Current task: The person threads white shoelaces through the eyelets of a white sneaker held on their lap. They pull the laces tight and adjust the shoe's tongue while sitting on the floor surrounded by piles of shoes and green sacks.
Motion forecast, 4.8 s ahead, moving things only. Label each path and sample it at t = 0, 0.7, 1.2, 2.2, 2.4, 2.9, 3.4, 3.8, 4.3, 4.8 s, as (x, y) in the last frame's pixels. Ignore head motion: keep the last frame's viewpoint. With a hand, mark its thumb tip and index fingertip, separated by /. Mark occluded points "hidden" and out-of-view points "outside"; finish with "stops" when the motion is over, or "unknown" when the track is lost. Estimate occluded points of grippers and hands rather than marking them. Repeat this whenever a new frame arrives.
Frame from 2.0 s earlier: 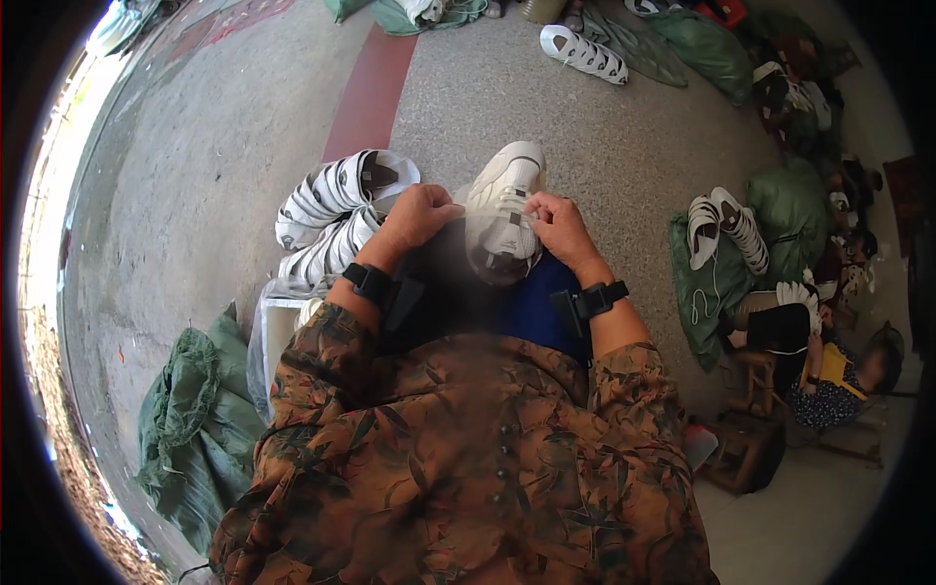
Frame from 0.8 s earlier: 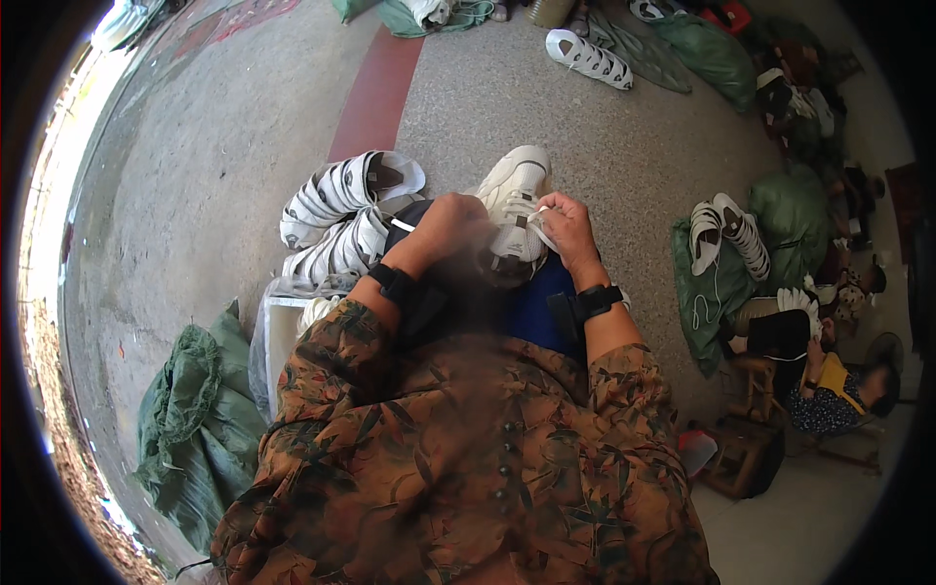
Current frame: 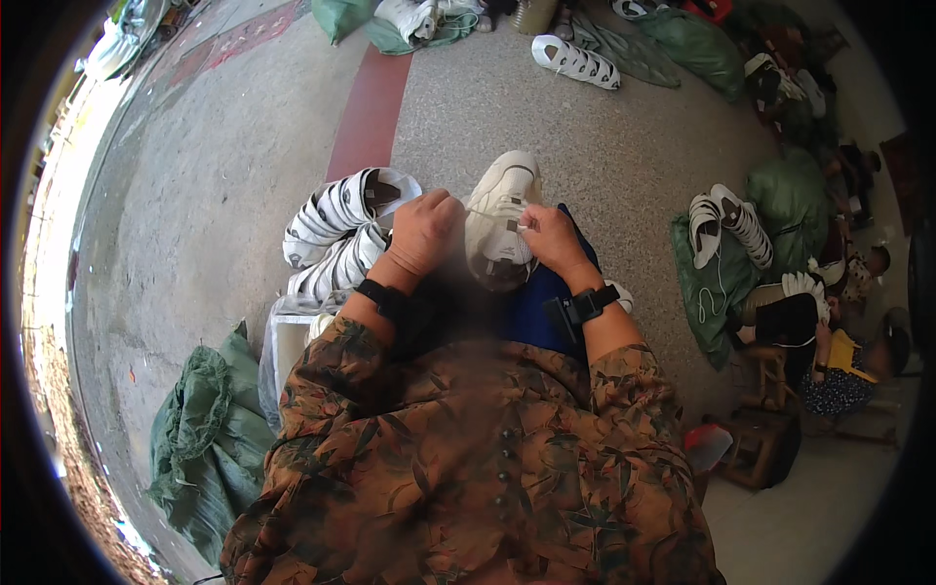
white shoelace: (505, 209) (504, 214) (515, 222) (514, 217) (517, 218) (520, 220) (524, 223) (522, 227) (506, 223) (500, 221)
left hand: (460, 215)/(453, 217) (435, 225)/(432, 212) (490, 228)/(484, 220) (492, 226)/(491, 225) (490, 226)/(487, 228) (492, 225)/(487, 225) (499, 227)/(494, 225) (497, 237)/(492, 234) (386, 226)/(387, 227) (306, 296)/(306, 297)
right hand: (523, 229)/(527, 226) (527, 227)/(529, 212) (538, 230)/(547, 235) (535, 234)/(536, 226) (534, 228)/(535, 225) (536, 231)/(546, 238) (540, 232)/(545, 235) (557, 240)/(558, 242) (589, 261)/(595, 264) (650, 317)/(649, 321)

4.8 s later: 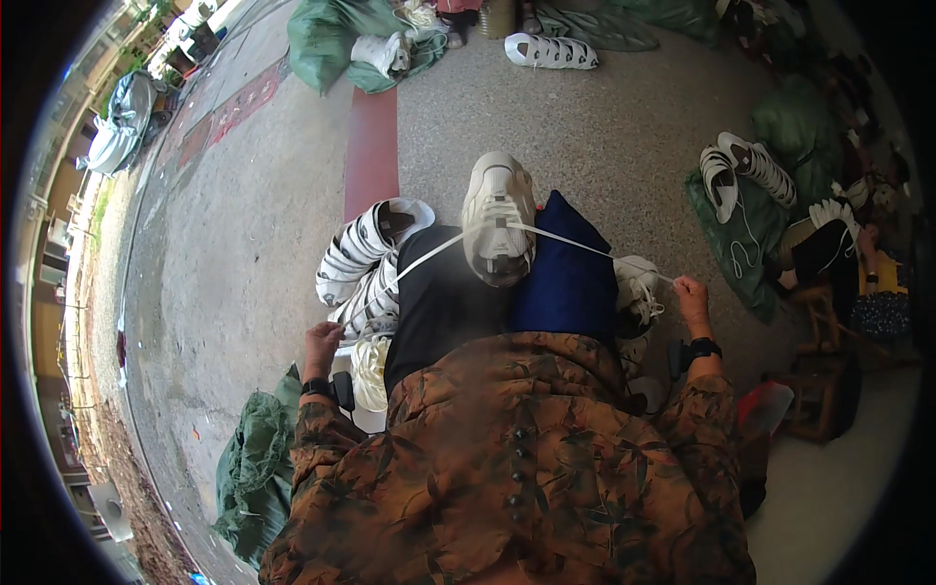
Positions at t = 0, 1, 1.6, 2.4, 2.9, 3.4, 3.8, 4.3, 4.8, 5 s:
nested stack of white sneaker uppers: (499, 219) (499, 215) (494, 215) (503, 198) (502, 198) (505, 211) (495, 210) (493, 203) (498, 201) (492, 211)
white shoelace: (502, 221) (505, 215) (494, 214) (515, 205) (514, 208) (508, 209) (493, 213) (496, 210) (498, 208) (486, 221)
left hand: (341, 328)/(342, 328) (466, 234)/(462, 238) (456, 238)/(458, 236) (498, 227)/(494, 230) (505, 224)/(495, 228) (450, 243)/(448, 251) (469, 230)/(466, 231) (483, 223)/(475, 221) (482, 235)/(481, 231) (477, 241)/(472, 239)
right hand: (674, 282)/(675, 286) (529, 215)/(539, 224) (509, 217)/(516, 218) (505, 227)/(509, 221) (507, 228)/(509, 225) (504, 233)/(507, 236) (498, 244)/(491, 228) (507, 243)/(493, 225) (493, 231)/(492, 228) (499, 238)/(501, 239)

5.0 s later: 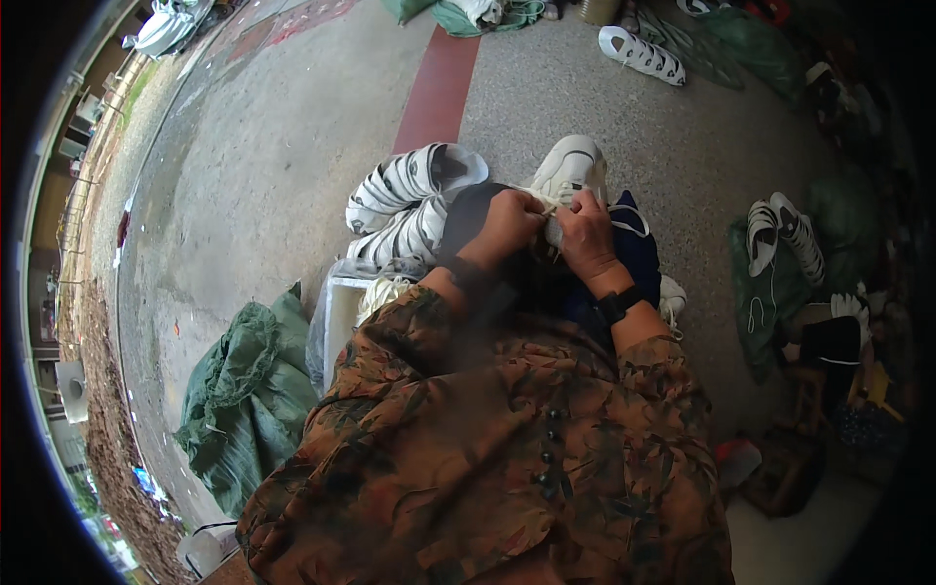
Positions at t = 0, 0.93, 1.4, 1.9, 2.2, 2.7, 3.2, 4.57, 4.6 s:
white shoelace: (559, 197) (584, 211) (584, 213) (572, 214) (569, 215) (570, 216) (585, 214) stops
left hand: (543, 214)/(537, 210) (562, 236)/(557, 233) (564, 219)/(556, 218) (493, 213)/(488, 212) (449, 223)/(446, 224) (419, 229)/(413, 228) (558, 262)/(558, 261) (579, 234)/(573, 237) (579, 233)/(573, 236)
right hand: (567, 219)/(569, 220) (624, 239)/(622, 249) (603, 236)/(597, 249) (626, 251)/(636, 257) (668, 272)/(671, 275) (700, 273)/(702, 276) (609, 222)/(608, 228) (585, 233)/(592, 234) (585, 233)/(592, 234)

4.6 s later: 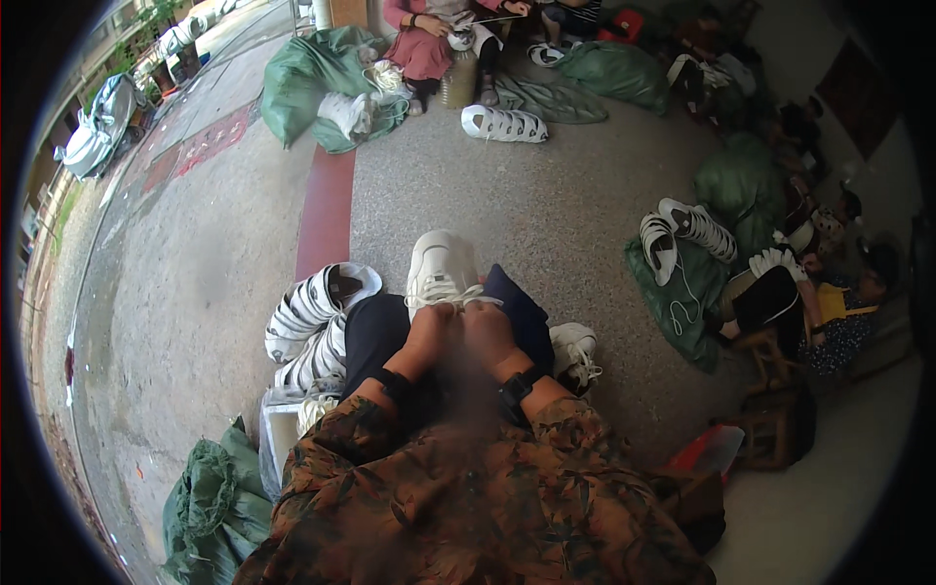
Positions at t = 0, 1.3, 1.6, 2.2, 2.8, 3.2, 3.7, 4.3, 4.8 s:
left hand: (458, 318)/(454, 321) (420, 331)/(416, 334) (389, 303)/(388, 309) (412, 302)/(414, 299) (415, 304)/(414, 299) (422, 310)/(416, 312) (413, 312)/(412, 310) (408, 310)/(407, 309) (397, 301)/(390, 297)
right hand: (464, 315)/(471, 314) (464, 309)/(471, 318) (438, 324)/(437, 322) (430, 321)/(425, 316) (433, 321)/(426, 308) (435, 317)/(427, 308) (435, 337)/(435, 342) (659, 332)/(666, 325) (665, 351)/(668, 348)

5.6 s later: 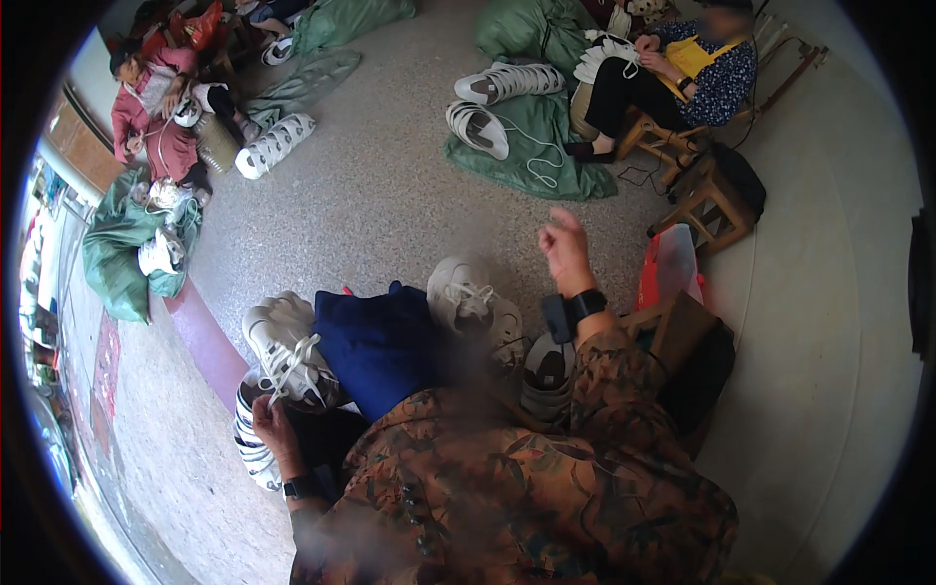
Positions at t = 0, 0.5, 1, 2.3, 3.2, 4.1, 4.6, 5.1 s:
white shoelace: (292, 361) (295, 363) (299, 363) (291, 360) (284, 331) (286, 328) hidden hidden
left hand: (274, 400)/(274, 400) (289, 393)/(273, 389) (292, 399)/(278, 390) (273, 398)/(272, 395) (278, 393)/(278, 391) (268, 477)/(270, 479) (340, 522)/(341, 522) (323, 487)/(326, 484)
right hand: (547, 225)/(551, 209) (474, 243)/(475, 215) (374, 270)/(367, 228) (332, 402)/(317, 395) (321, 373)/(310, 355) (315, 385)/(317, 362) (323, 368)/(326, 343) (331, 364)/(332, 339)

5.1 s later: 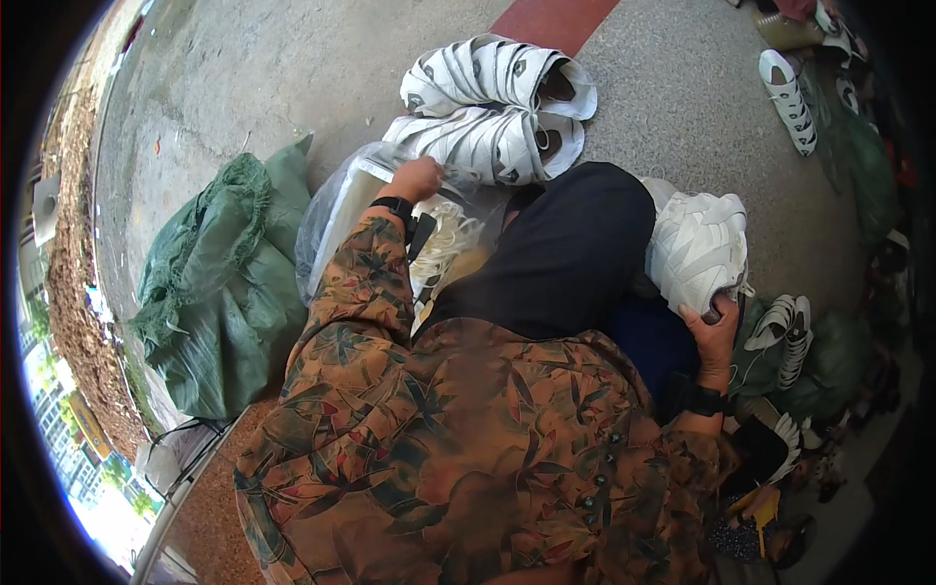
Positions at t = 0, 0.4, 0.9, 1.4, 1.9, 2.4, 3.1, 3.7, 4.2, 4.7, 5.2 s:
nested stack of white sneaker uppers: (696, 253) (697, 255) (702, 251) (707, 258) (707, 258) (707, 258) (705, 259) (697, 244) (703, 289) (700, 277) (695, 230)
white shoelace: hidden hidden (740, 273) (743, 305) (743, 305) (743, 305) (746, 294) (738, 283) (735, 273) (732, 263) (729, 253)
white shoelace: (442, 205) (434, 176) (499, 283) (645, 338) (608, 328) (581, 268) (639, 207) (514, 228) (540, 245) (539, 243) (530, 243)
left hand: (433, 177)/(435, 176) (424, 172)/(424, 169) (496, 246)/(535, 220) (646, 408)/(689, 362) (587, 228)/(598, 221) (471, 185)/(471, 161) (636, 203)/(637, 216) (640, 212)/(640, 215) (692, 289)/(705, 288) (691, 291)/(705, 285) (646, 230)/(654, 217)
right hand: (682, 308)/(701, 304) (679, 311)/(700, 298) (675, 287)/(692, 267) (671, 320)/(686, 314) (633, 356)/(626, 363) (659, 365)/(655, 368) (710, 323)/(717, 321) (675, 305)/(687, 268) (682, 378)/(700, 314) (671, 357)/(696, 301) (664, 285)/(689, 246)

